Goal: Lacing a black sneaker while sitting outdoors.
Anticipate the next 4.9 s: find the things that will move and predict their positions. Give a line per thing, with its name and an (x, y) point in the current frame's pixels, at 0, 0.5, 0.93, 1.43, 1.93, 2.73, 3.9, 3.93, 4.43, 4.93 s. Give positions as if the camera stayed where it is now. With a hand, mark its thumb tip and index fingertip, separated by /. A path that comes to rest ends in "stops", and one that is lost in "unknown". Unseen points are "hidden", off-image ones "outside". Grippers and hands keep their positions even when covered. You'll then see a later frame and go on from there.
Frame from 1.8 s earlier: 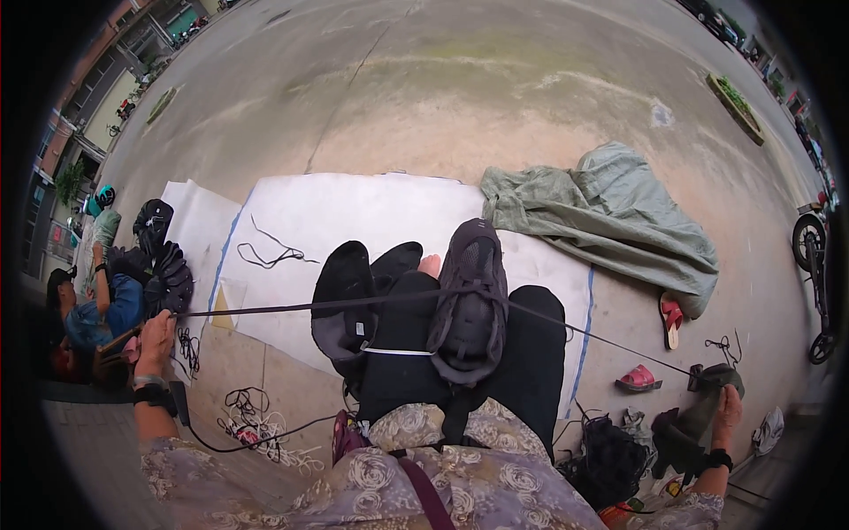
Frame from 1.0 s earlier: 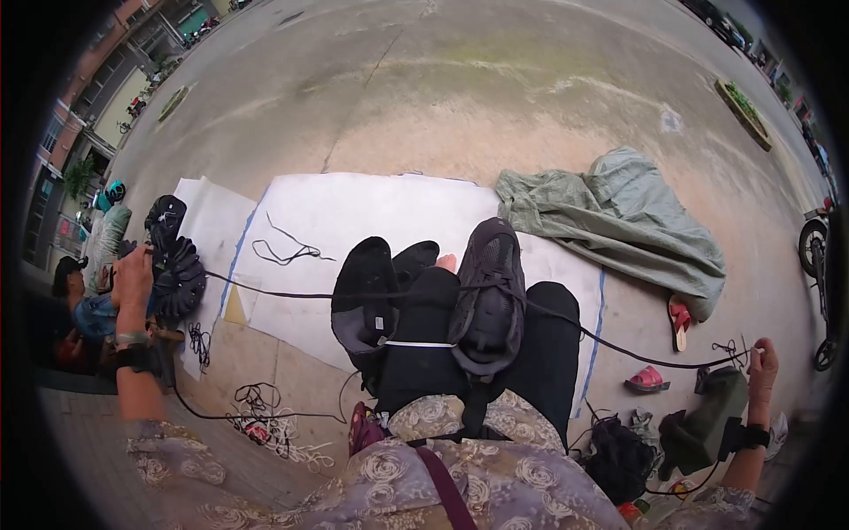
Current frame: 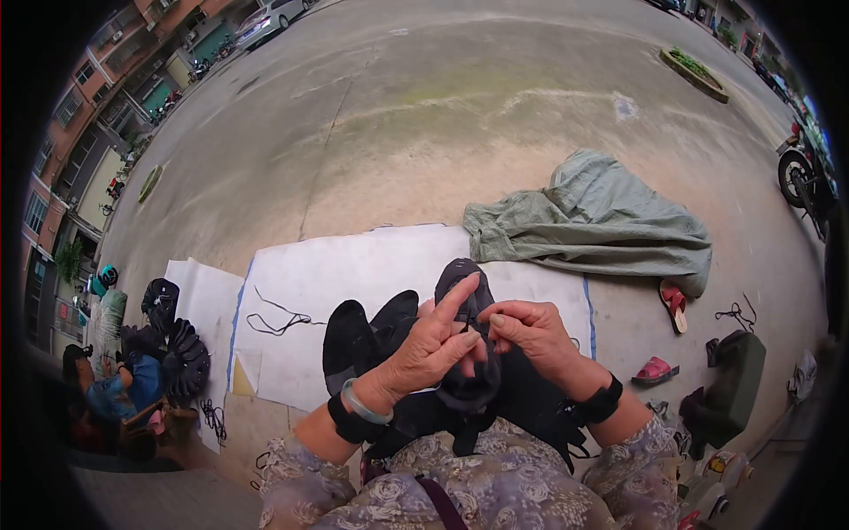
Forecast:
black shoelace: (475, 322) (473, 334) (489, 270) (461, 418) (472, 404) (475, 377) (447, 328) (450, 327) (464, 326) (452, 319)
left hand: (473, 337)/(468, 277) (481, 350)/(483, 294) (505, 295)/(515, 295) (510, 514)/(493, 498) (508, 510)/(502, 495) (523, 501)/(525, 488) (359, 372)/(348, 373) (369, 369)/(359, 366) (428, 354)/(427, 336) (246, 332)/(244, 330)
right hand: (494, 322)/(481, 323) (481, 333)/(471, 335) (517, 234)/(512, 216) unknown

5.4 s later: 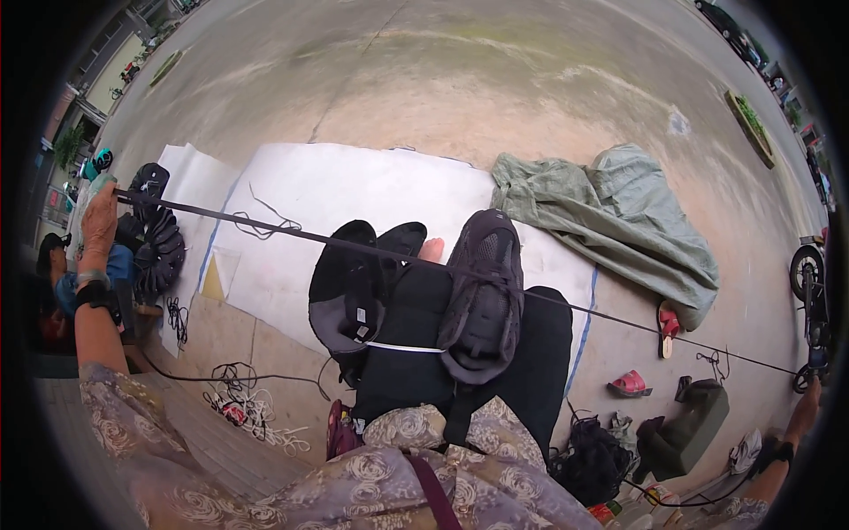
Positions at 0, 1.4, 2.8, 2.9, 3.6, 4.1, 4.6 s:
black shoelace: (484, 277) (495, 279) (456, 271) (459, 272) (465, 268) stops
left hand: (113, 193)/(112, 185) (476, 278)/(467, 282) (414, 267)/(442, 292) (444, 292)/(458, 316) (465, 271)/(464, 283) (471, 275)/(460, 278) (465, 304)/(463, 277)

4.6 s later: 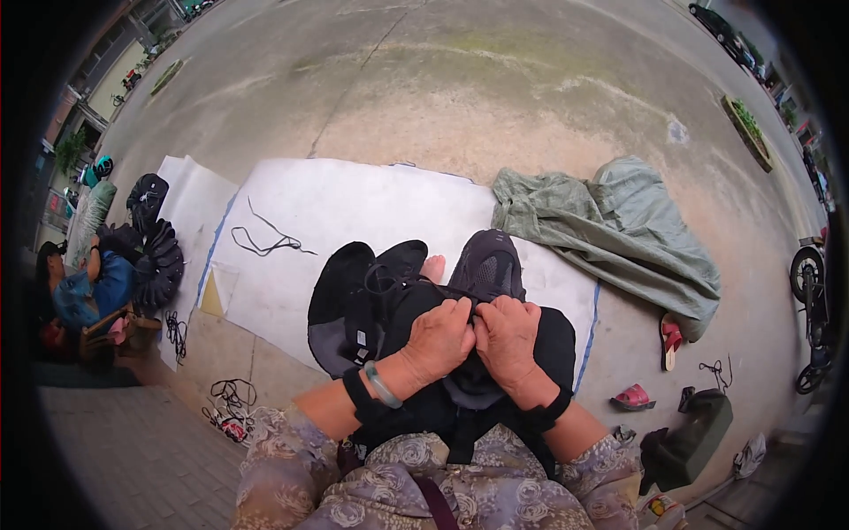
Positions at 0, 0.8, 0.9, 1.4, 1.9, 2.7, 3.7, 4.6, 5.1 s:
black shoelace: (471, 298) (476, 297) (478, 297) (502, 308) (488, 307) (487, 300) (496, 300) (509, 309) (486, 307)
left hand: (470, 329)/(468, 301) (475, 323)/(482, 300) (477, 324)/(484, 300) (474, 323)/(476, 307) (456, 306)/(457, 286) (470, 278)/(474, 273) (486, 308)/(483, 302) (503, 322)/(500, 316) (414, 325)/(410, 323)
right hand: (480, 321)/(481, 312) (489, 312)/(492, 310) (492, 313)/(495, 313) (643, 435)/(646, 436) (536, 348)/(540, 329) (507, 336)/(512, 331) (514, 358)/(541, 318) (517, 331)/(510, 301) (511, 340)/(519, 300)

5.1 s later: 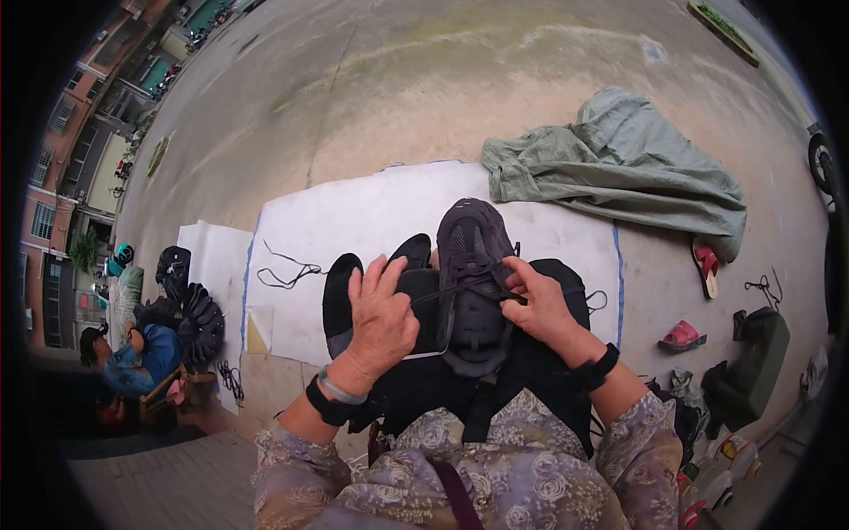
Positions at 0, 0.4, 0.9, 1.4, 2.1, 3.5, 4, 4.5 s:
left hand: (404, 313)/(401, 312) (277, 359)/(275, 356) (457, 287)/(445, 283) (456, 289)/(441, 287) (377, 339)/(363, 348) (343, 319)/(346, 339) (441, 254)/(445, 265) (429, 273)/(438, 276)
right hand: (507, 305)/(507, 263) (507, 310)/(514, 258) (515, 262)/(516, 264) (515, 247)/(508, 256) (508, 272)/(500, 273) (625, 311)/(618, 330) (520, 250)/(516, 254) (526, 268)/(523, 260)

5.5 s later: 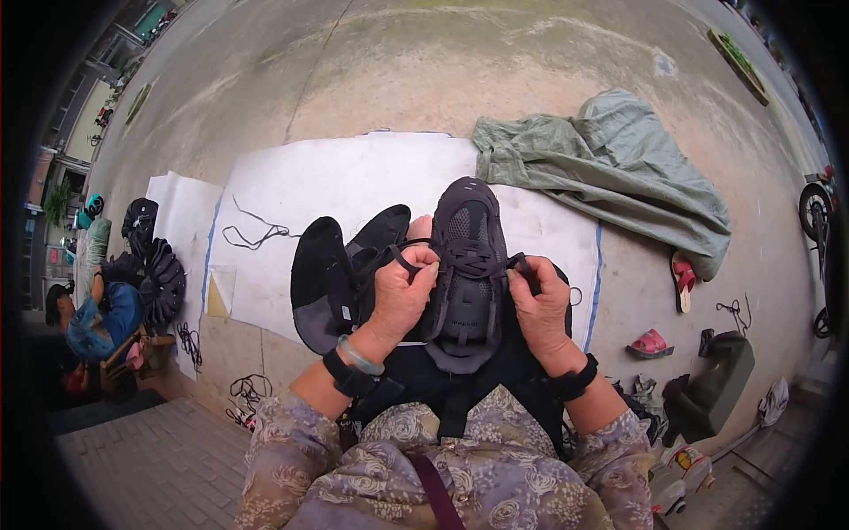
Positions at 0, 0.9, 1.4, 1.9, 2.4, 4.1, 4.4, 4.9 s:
black shoelace: (470, 262) (471, 260) (466, 261) (452, 262) (479, 264) (458, 269) (466, 268) (469, 265)
left hand: (435, 266)/(437, 263) (439, 270)/(439, 268) (460, 300)/(430, 268) (442, 289)/(444, 264) (439, 285)/(439, 265) (231, 332)/(233, 330) (305, 298)/(302, 295) (438, 257)/(449, 245)
right hand: (513, 275)/(519, 267) (513, 277)/(525, 276) (524, 274)/(525, 275) (461, 282)/(463, 275) (616, 355)/(618, 350) (499, 300)/(506, 273) (497, 299)/(508, 278) (515, 266)/(518, 250)

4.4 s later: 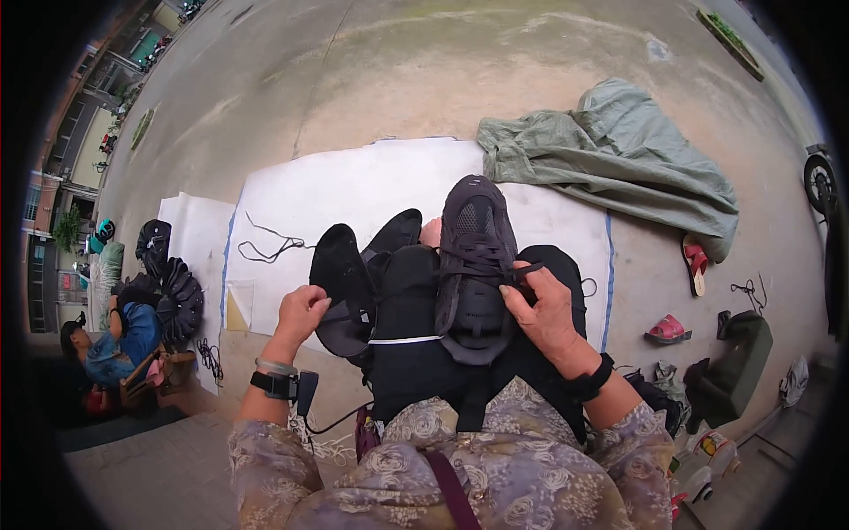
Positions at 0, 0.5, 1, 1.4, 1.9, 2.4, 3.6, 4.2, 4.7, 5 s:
left hand: (323, 304)/(320, 302) (449, 254)/(458, 241) (442, 261)/(450, 242) (437, 260)/(445, 248) (420, 256)/(423, 248) (454, 286)/(440, 285) (278, 298)/(278, 295) (196, 293)/(201, 304) (456, 261)/(456, 272) (433, 236)/(441, 253)
right hand: (509, 291)/(518, 270) (525, 258)/(527, 242) (520, 260)/(514, 255) (546, 242)/(529, 244) (623, 294)/(622, 293) (628, 325)/(629, 329) (705, 293)/(704, 286) (750, 270)/(741, 282) (513, 259)/(512, 270) (543, 239)/(532, 247)

